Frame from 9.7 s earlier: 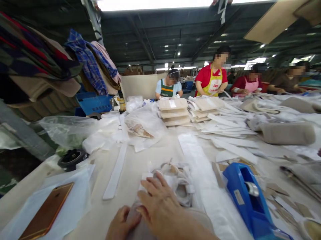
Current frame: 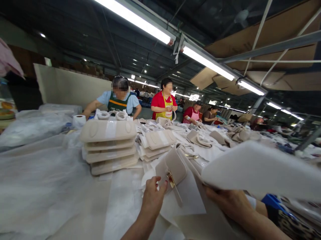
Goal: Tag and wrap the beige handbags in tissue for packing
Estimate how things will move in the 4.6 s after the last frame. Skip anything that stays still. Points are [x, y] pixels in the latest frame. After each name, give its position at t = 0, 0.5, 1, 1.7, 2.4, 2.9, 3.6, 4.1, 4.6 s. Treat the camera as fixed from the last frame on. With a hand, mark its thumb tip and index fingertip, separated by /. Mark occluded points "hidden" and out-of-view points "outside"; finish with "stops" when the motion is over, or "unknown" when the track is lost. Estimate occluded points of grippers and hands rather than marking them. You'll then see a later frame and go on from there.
beige handbag with wrapped handles and gold clasp: [181, 180] [170, 214] outside hidden hidden outside outside hidden hidden
white foam insert sheet: [261, 170] outside [129, 196] outside outside outside hidden hidden hidden
left hand: [165, 179]/[163, 178] [147, 193]/[148, 188] [118, 219]/[124, 224] unknown
right hand: [208, 185]/[213, 196] [150, 231]/[146, 220] outside outside unknown

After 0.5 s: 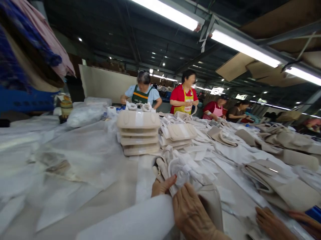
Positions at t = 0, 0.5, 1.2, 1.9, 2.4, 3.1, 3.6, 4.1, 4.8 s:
beige handbag with wrapped handles and gold clasp: [196, 193] [159, 239] hidden hidden outside outside outside outside outside
white foam insert sheet: [130, 222] [152, 177] outside outside outside hidden hidden hidden hidden
left hand: [174, 173]/[173, 170] [148, 189]/[152, 194] unknown
right hand: [179, 201]/[174, 193] [162, 217]/[161, 217] outside unknown

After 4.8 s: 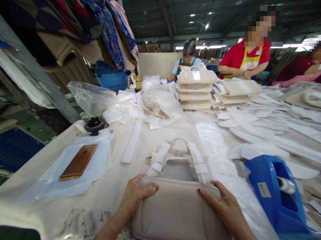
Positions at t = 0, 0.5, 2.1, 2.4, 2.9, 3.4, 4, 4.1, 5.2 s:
beige handbag with wrapped handles and gold clasp: [178, 197] [179, 197] [181, 195] [181, 196] [178, 164] [175, 172] [179, 186] [179, 186] [168, 184]
left hand: [156, 187]/[149, 185] [166, 173]/[157, 165] [184, 189]/[187, 182] [187, 187]/[187, 181] unknown
right hand: [201, 188]/[203, 188] [201, 189]/[203, 190] [202, 195]/[191, 182] [206, 197]/[193, 182] [199, 192]/[196, 179] [198, 190]/[196, 182] [199, 185]/[200, 184] [199, 185]/[200, 185] [199, 184]/[201, 182]

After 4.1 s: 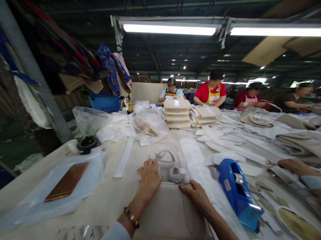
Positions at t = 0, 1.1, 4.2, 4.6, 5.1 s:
beige handbag with wrapped handles and gold clasp: [168, 199] [166, 186] [173, 186] [170, 170] [166, 174]
left hand: [159, 174]/[158, 166] [168, 159]/[168, 163] [179, 167]/[178, 168] [174, 164]/[178, 170] [177, 165]/[181, 164]

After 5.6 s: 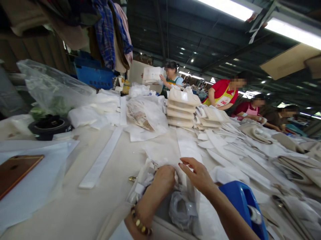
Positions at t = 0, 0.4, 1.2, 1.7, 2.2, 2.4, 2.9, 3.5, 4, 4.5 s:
beige handbag with wrapped handles and gold clasp: [159, 209] [160, 236] [158, 236] [158, 236] [158, 236] [158, 236] [158, 236] outside outside outside
long white tissue strip: [180, 173] [178, 174] [180, 165] [178, 174] [183, 166] [172, 164] [160, 211] outside outside outside
right hand: [179, 167]/[176, 164] [184, 179]/[180, 170] [181, 165]/[183, 168] [179, 176]/[183, 172] [188, 165]/[191, 173] [176, 170]/[175, 171] outside outside outside outside

